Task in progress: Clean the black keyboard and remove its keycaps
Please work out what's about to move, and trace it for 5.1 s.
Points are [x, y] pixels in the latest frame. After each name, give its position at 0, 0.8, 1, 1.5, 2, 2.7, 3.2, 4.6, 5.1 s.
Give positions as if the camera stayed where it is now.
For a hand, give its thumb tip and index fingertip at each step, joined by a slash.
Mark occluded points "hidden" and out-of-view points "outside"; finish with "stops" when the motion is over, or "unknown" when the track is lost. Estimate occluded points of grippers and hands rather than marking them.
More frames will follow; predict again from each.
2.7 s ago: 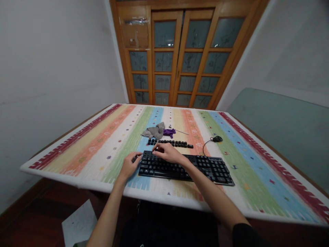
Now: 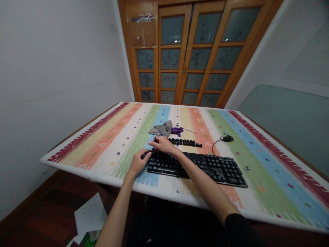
dark keycap puller: [156, 141] [158, 143] [159, 141] [168, 138] [171, 140] [163, 147] [160, 145] [167, 137] [170, 137]
left hand: [150, 153]/[152, 153] [155, 155]/[156, 151] [156, 153]/[157, 151] [154, 144]/[154, 143] [155, 144]/[156, 143] [155, 145]/[156, 142] [154, 145]/[155, 142] [162, 152]/[162, 146] [161, 149]/[163, 144]
right hand: [148, 143]/[153, 148] [153, 148]/[155, 147] [154, 146]/[157, 146] [162, 141]/[164, 144] [165, 143]/[166, 145] [154, 152]/[158, 152] [153, 152]/[156, 151] [161, 141]/[162, 143] [163, 140]/[164, 141]

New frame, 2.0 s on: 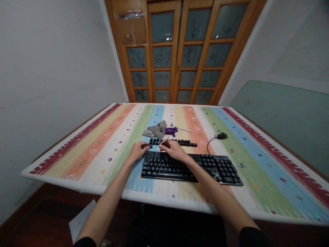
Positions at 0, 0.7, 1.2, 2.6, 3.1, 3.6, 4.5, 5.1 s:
dark keycap puller: [165, 142] [156, 150] [154, 148] [160, 140] [163, 140] [168, 138] [170, 141] [163, 148]
left hand: [149, 147]/[150, 145] [149, 147]/[150, 144] [148, 148]/[149, 144] [156, 156]/[156, 149] [155, 152]/[157, 146] [153, 148]/[155, 145] stops
right hand: [158, 146]/[160, 147] [148, 156]/[152, 156] [146, 156]/[150, 155] [154, 144]/[155, 146] [155, 143]/[157, 144] [163, 139]/[163, 140] [163, 144]/[164, 144] [156, 154]/[158, 155]

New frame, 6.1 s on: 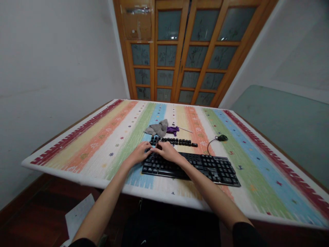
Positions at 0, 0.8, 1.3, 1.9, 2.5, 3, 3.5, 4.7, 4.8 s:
dark keycap puller: [157, 145] [166, 140] [172, 140] [171, 147] [168, 149] [161, 151] [161, 146] stops
left hand: [153, 151]/[154, 152] [160, 153]/[159, 151] [158, 144]/[157, 143] [157, 145]/[158, 144] [157, 146]/[158, 145] [156, 145]/[158, 145] [156, 145]/[157, 145] [156, 156]/[156, 157] [156, 156]/[157, 156]
right hand: [150, 150]/[155, 151] [159, 145]/[161, 147] [166, 139]/[166, 144] [163, 151]/[164, 153] [160, 154]/[162, 154] [153, 158]/[157, 155] [154, 151]/[160, 154] stops

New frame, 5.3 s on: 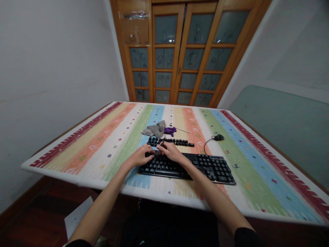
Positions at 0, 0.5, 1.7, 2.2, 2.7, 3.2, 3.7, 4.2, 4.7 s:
dark keycap puller: [161, 145] [165, 144] [168, 149] [166, 150] [167, 148] [160, 151] [160, 151] [166, 145] [168, 144]
black keycap: [156, 152] [159, 150] [158, 144] stops
left hand: [154, 156]/[156, 156] [160, 157]/[158, 155] [157, 146]/[158, 146] [157, 146]/[158, 146] [158, 149]/[159, 149] [159, 155]/[159, 156] [158, 157]/[159, 159] [158, 156]/[162, 154] [163, 158]/[163, 156]
right hand: [156, 146]/[159, 151] [159, 148]/[161, 150] [160, 154]/[162, 154] [158, 155]/[161, 155] [160, 151]/[162, 153] [154, 159]/[156, 154] [154, 158]/[157, 156] [159, 148]/[163, 153] [162, 149]/[164, 152]

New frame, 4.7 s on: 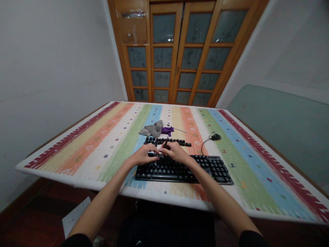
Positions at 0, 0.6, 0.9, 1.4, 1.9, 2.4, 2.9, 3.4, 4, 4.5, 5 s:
dark keycap puller: [164, 144] [169, 147] [170, 151] [169, 153] [169, 153] [167, 152] [161, 149] [163, 147] [168, 146] [172, 147] [172, 151]
black keycap: [159, 154] [157, 145] stops
black keycap: hidden hidden hidden hidden hidden hidden hidden [158, 155] [162, 154] [163, 148] [161, 146]
left hand: [159, 159]/[159, 157] [157, 148]/[157, 146] [158, 147]/[158, 146] [158, 146]/[159, 146] [158, 146]/[158, 146] [157, 147]/[158, 146] [157, 157]/[157, 157] [158, 160]/[160, 158] [164, 161]/[166, 157] [162, 151]/[162, 150] [161, 147]/[161, 147]
right hand: [158, 149]/[160, 152] [162, 153]/[164, 154] [162, 157]/[163, 157] [161, 158]/[163, 159] [160, 159]/[163, 159] [160, 158]/[162, 159] [155, 156]/[158, 156] [157, 152]/[161, 156] [162, 150]/[163, 153] [165, 151]/[168, 155] [165, 157]/[167, 158]

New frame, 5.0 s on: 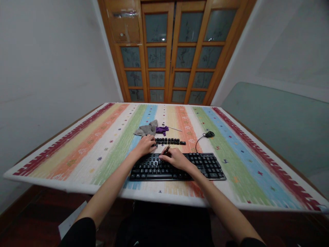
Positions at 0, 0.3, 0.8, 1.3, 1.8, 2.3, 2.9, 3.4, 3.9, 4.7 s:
dark keycap puller: [166, 150] [165, 153] [165, 153] [159, 155] [162, 147] [164, 145] [167, 145] [171, 145] [172, 151] [163, 156]
black keycap: hidden hidden hidden hidden [157, 157] [159, 155] [161, 154] [159, 147] [158, 145] hidden
left hand: [156, 147]/[155, 147] [155, 147]/[155, 147] [155, 147]/[156, 145] [155, 146]/[155, 146] [155, 158]/[156, 157] [160, 161]/[161, 157] [161, 160]/[162, 157] [157, 148]/[158, 148] [158, 146]/[158, 146] [157, 146]/[158, 145]
right hand: [158, 156]/[161, 158] [158, 158]/[160, 159] [157, 159]/[160, 159] [153, 161]/[157, 158] [155, 151]/[159, 156] [158, 149]/[160, 153] [160, 151]/[162, 154] [164, 149]/[166, 151] [165, 156]/[166, 158] [156, 162]/[161, 160]

